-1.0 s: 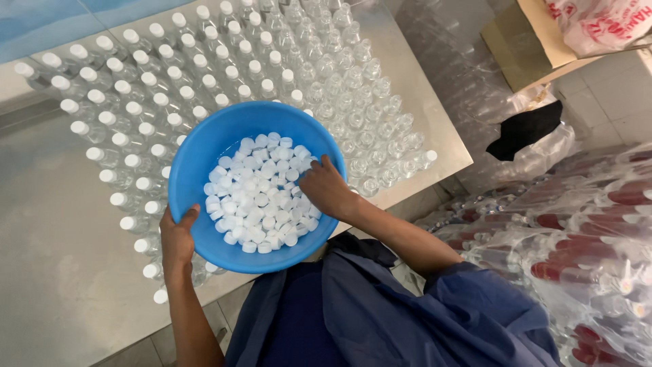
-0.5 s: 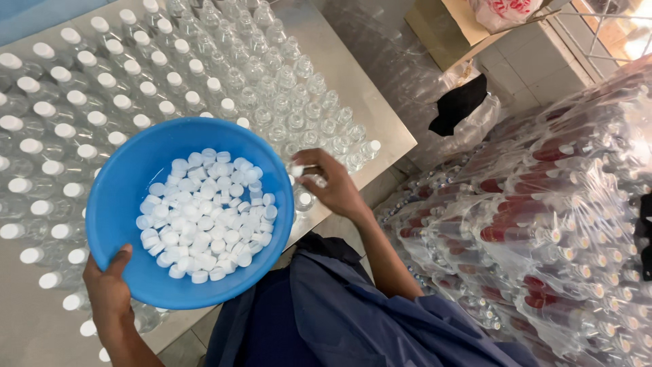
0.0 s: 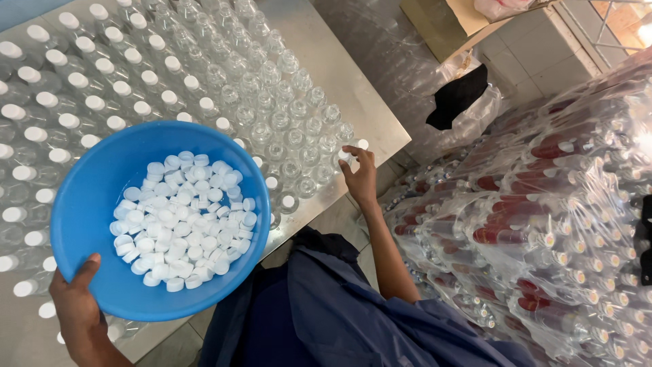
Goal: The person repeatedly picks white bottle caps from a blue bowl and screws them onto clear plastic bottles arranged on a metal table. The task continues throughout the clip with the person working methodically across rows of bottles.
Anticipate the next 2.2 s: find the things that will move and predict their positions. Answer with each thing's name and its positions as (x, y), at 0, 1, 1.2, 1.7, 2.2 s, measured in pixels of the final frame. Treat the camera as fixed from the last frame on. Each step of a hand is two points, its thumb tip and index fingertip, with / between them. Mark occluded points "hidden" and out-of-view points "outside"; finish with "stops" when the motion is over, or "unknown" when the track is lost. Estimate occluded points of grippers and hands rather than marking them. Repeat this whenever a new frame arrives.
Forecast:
blue bowl of white caps: (160, 220) (160, 222) (164, 223) (174, 213) (168, 210)
left hand: (96, 255)/(82, 248) (96, 257)/(80, 248) (102, 259)/(88, 250) (107, 246)/(94, 236) (99, 248)/(91, 233)
right hand: (340, 160)/(343, 149) (345, 154)/(340, 153) (345, 155)/(340, 152) (223, 202)/(211, 200) (214, 222)/(196, 208)

